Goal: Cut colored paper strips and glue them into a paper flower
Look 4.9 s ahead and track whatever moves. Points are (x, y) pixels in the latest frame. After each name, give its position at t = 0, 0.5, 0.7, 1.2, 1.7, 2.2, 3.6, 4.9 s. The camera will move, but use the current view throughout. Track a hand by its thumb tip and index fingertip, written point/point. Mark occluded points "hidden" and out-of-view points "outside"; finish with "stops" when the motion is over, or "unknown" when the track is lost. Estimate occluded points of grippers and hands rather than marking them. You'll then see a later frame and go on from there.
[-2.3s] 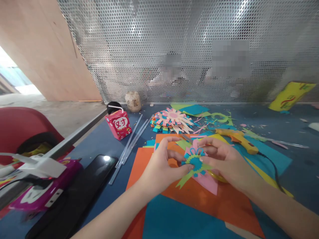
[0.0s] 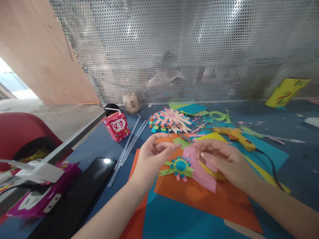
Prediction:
left hand: (178, 144)/(168, 137) (194, 160)/(187, 149) (195, 169)/(192, 156) (199, 178)/(198, 152) (195, 174)/(196, 152) (185, 162)/(187, 150) (186, 161)/(192, 153) (188, 164)/(195, 156)
right hand: (199, 154)/(193, 148) (197, 155)/(190, 155) (196, 154)/(191, 154) (201, 152)/(195, 153) (200, 151)/(197, 152) (196, 154)/(192, 157) (193, 162)/(193, 168) (195, 153)/(191, 150)

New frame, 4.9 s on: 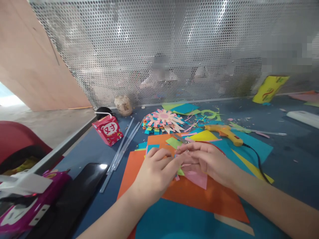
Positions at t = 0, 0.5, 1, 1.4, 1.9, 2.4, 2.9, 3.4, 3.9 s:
small pink paper strip: (183, 155) (178, 152) (181, 151) (184, 154) (181, 156) (182, 157) (181, 153) (182, 158) (183, 158)
left hand: (179, 163)/(185, 155) (173, 156)/(180, 144) (176, 159)/(183, 150) (178, 164)/(185, 154) (176, 156)/(169, 135) (184, 160)/(170, 137) (183, 158)/(171, 139) (186, 158)/(169, 138) (187, 162)/(176, 143)
right hand: (185, 152)/(181, 150) (185, 150)/(181, 148) (187, 151)/(182, 148) (186, 153)/(182, 149) (182, 153)/(176, 149) (180, 156)/(176, 153) (184, 156)/(174, 156) (184, 155)/(176, 153) (185, 160)/(177, 160)

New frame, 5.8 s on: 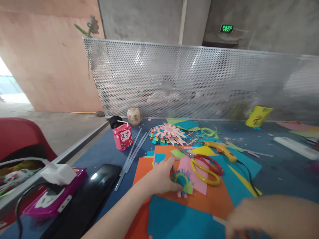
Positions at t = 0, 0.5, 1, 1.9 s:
pink, blue and green paper flower: (182, 181) (179, 161) (177, 157) (184, 156)
left hand: (182, 189)/(182, 163) (181, 169)/(175, 146) (179, 164)/(177, 148) (177, 161)/(182, 159)
right hand: (241, 231)/(236, 234) (187, 164)/(180, 155) (181, 157)/(182, 157) (196, 167)/(191, 165)

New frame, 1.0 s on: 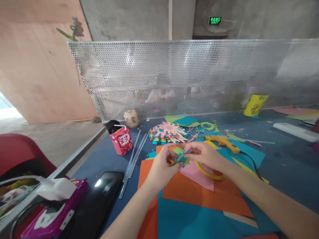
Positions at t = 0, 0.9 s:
pink, blue and green paper flower: (180, 157) (189, 159)
left hand: (183, 163)/(178, 147) (180, 161)/(185, 158)
right hand: (183, 156)/(185, 156) (201, 165)/(195, 164)

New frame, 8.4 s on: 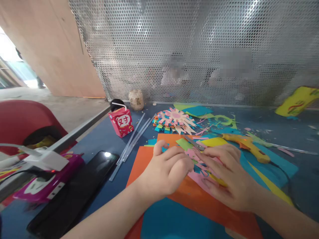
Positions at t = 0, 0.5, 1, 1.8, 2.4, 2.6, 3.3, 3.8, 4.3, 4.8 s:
pink, blue and green paper flower: (197, 165) (197, 164) (198, 164) (196, 161) (196, 160) (196, 160) (196, 161) (199, 169) (199, 173) (195, 158)
left hand: (183, 162)/(188, 171) (183, 162)/(189, 169) (186, 162)/(191, 166) (183, 159)/(190, 162) (184, 157)/(189, 160) (185, 157)/(188, 160) (192, 164)/(183, 151) (201, 172)/(186, 154) (200, 172)/(186, 155) (185, 162)/(189, 170)
right hand: (204, 175)/(194, 155) (212, 168)/(196, 153) (213, 168)/(196, 154) (208, 165)/(199, 161) (209, 166)/(199, 160) (209, 166)/(200, 160) (209, 165)/(203, 155) (213, 163)/(204, 154) (212, 157)/(204, 154) (204, 170)/(203, 161)

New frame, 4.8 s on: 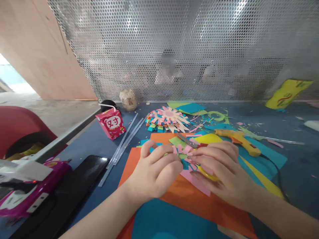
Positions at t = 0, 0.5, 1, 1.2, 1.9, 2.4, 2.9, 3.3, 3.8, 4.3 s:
left hand: (175, 162)/(179, 171) (178, 165)/(181, 173) (181, 171)/(181, 178) (181, 171)/(181, 177) (181, 173)/(182, 181) (179, 165)/(182, 172) (179, 165)/(181, 171) (177, 163)/(179, 170) (175, 159)/(180, 167) (180, 154)/(165, 146)
right hand: (195, 169)/(193, 160) (200, 166)/(197, 164) (199, 162)/(200, 160) (198, 163)/(199, 162) (199, 163)/(198, 164) (199, 165)/(194, 163) (200, 162)/(194, 161) (200, 164)/(194, 163) (199, 163)/(194, 160) (194, 158)/(192, 148)

